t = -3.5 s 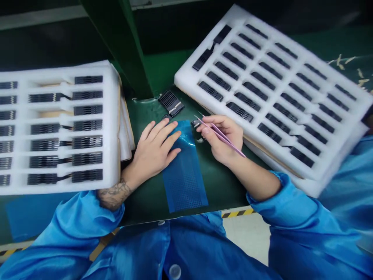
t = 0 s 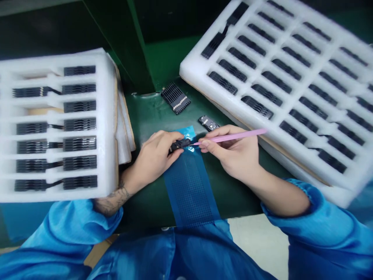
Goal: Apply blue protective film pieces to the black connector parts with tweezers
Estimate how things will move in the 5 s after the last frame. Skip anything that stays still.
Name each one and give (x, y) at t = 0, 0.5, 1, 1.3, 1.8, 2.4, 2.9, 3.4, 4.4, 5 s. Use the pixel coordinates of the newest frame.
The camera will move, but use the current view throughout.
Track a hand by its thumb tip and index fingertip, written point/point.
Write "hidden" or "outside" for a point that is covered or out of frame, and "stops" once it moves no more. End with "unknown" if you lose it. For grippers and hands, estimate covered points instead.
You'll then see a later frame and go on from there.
pink tweezers: (230, 137) (226, 135) (225, 135) (226, 135) (225, 135) (204, 148) (206, 154) (232, 131) (219, 144) (218, 144)
blue protective film sheet: (191, 180) (191, 180) (191, 180) (191, 180) (191, 180) (191, 180) (191, 180) (191, 180) (198, 178) (198, 178)
black connector part: (181, 144) (181, 145) (181, 145) (181, 145) (185, 142) (186, 145) (187, 149) (184, 139) (181, 134) (181, 134)
left hand: (181, 150)/(182, 140) (180, 150)/(182, 137) (180, 149)/(182, 139) (180, 149)/(182, 139) (184, 151)/(188, 143) (181, 151)/(182, 149) (183, 153)/(184, 148) (177, 145)/(178, 143) (185, 155)/(186, 142) (187, 156)/(186, 142)
right hand: (201, 143)/(207, 139) (197, 140)/(203, 137) (196, 140)/(202, 138) (196, 140)/(202, 139) (196, 139)/(202, 138) (192, 154)/(189, 153) (197, 153)/(197, 158) (224, 132)/(222, 134) (196, 150)/(195, 144) (195, 149)/(194, 147)

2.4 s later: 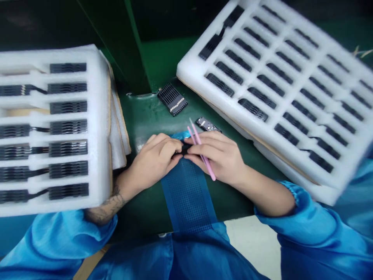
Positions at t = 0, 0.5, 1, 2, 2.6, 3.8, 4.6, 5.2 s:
pink tweezers: (202, 150) (204, 156) (229, 133) (217, 146) (216, 147) (223, 135) stops
blue protective film sheet: (188, 187) (188, 187) (188, 187) (195, 180) (195, 180) (195, 188) stops
black connector part: (184, 148) (184, 151) (181, 141) (178, 136) (178, 136) (181, 142) stops
left hand: (178, 154)/(179, 152) (180, 156)/(182, 151) (174, 147)/(175, 145) (182, 158)/(183, 144) (184, 158)/(183, 144) (178, 150)/(180, 147) (179, 150)/(180, 147) (176, 150)/(187, 141)
right hand: (190, 157)/(186, 156) (194, 155)/(194, 161) (221, 134)/(218, 136) (194, 153)/(193, 147) (193, 152)/(191, 149) (199, 135)/(199, 137) stops

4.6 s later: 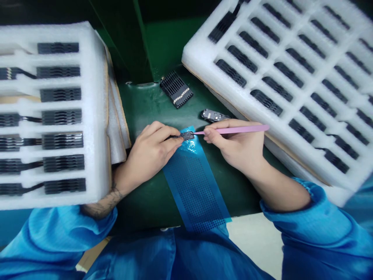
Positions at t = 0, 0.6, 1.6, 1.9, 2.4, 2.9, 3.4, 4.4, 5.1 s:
pink tweezers: (232, 130) (233, 130) (239, 123) (230, 134) (239, 152) (212, 165) (207, 163) (218, 186) (212, 127)
black connector part: (185, 136) (183, 136) (217, 120) (209, 131) (210, 139) outside (2, 105) hidden hidden
black connector part: (215, 117) (215, 117) (227, 115) (215, 128) (219, 138) hidden hidden hidden hidden
black connector part: hidden hidden hidden hidden hidden hidden hidden (150, 180) (189, 126)
left hand: (182, 145)/(183, 142) (179, 145)/(191, 136) (212, 136)/(219, 116) (208, 137)/(210, 129) (207, 155)/(205, 151) outside outside (134, 187)/(121, 174) (175, 161)/(172, 142)
right hand: (204, 129)/(205, 131) (205, 130)/(207, 132) (239, 119)/(228, 126) (218, 135)/(221, 138) (217, 149)/(230, 153) (192, 168)/(200, 174) (191, 171)/(194, 169) (177, 202)/(203, 197) (198, 134)/(203, 135)

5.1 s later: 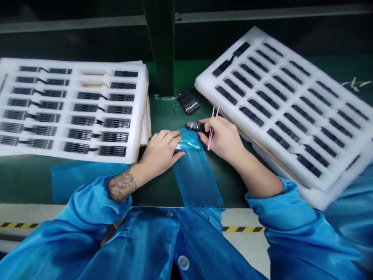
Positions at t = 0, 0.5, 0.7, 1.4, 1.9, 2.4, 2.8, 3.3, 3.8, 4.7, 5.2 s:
pink tweezers: (212, 128) (211, 148) (213, 147) (210, 140) (209, 139) (209, 140) (209, 139) (226, 131) (240, 123) (228, 123) (228, 123)
left hand: (183, 152)/(182, 138) (184, 152)/(181, 134) (183, 154)/(182, 136) (183, 150)/(182, 145) (183, 149)/(182, 146) (184, 149)/(182, 147) (183, 149)/(182, 147) (182, 152)/(183, 143) (191, 133)/(193, 130) (185, 139)/(187, 137) (186, 139)/(187, 137)
right hand: (202, 133)/(205, 133) (209, 144)/(189, 145) (194, 148)/(191, 148) (190, 148)/(192, 141) (189, 147)/(190, 142) (189, 146)/(190, 142) (189, 146)/(190, 142) (202, 132)/(206, 132) (213, 121)/(217, 124) (204, 122)/(207, 126) (203, 123)/(208, 126)

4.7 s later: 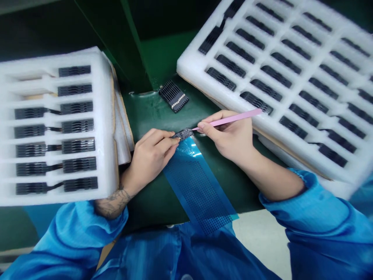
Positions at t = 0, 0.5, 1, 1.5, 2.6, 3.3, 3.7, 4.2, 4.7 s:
left hand: (177, 146)/(178, 142) (177, 146)/(178, 143) (176, 143)/(187, 131) (177, 143)/(183, 135) (178, 143)/(182, 139) stops

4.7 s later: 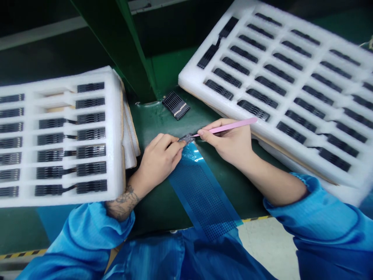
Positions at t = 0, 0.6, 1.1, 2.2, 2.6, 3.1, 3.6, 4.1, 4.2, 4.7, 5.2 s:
pink tweezers: (225, 128) (224, 127) (226, 126) (225, 127) (235, 126) (215, 140) (231, 137) (215, 146) (212, 145) stops
black connector part: (186, 139) (186, 139) (187, 139) (186, 138) (186, 139) (181, 136) (177, 135) stops
left hand: (182, 149)/(184, 144) (182, 148)/(184, 144) (181, 149)/(185, 144) (181, 148)/(185, 144) (181, 149)/(184, 143) (176, 145)/(180, 139) (182, 162)/(180, 147) (184, 161)/(178, 151) (184, 162)/(179, 153) (194, 161)/(181, 156) (194, 162)/(181, 157)
right hand: (197, 130)/(202, 133) (198, 131)/(202, 133) (196, 131)/(202, 132) (197, 130)/(202, 133) (208, 126)/(206, 127) (205, 135)/(198, 134) (212, 133)/(205, 118) (195, 154)/(195, 146) (194, 154)/(193, 146) (192, 155)/(191, 150) (191, 155)/(190, 152)

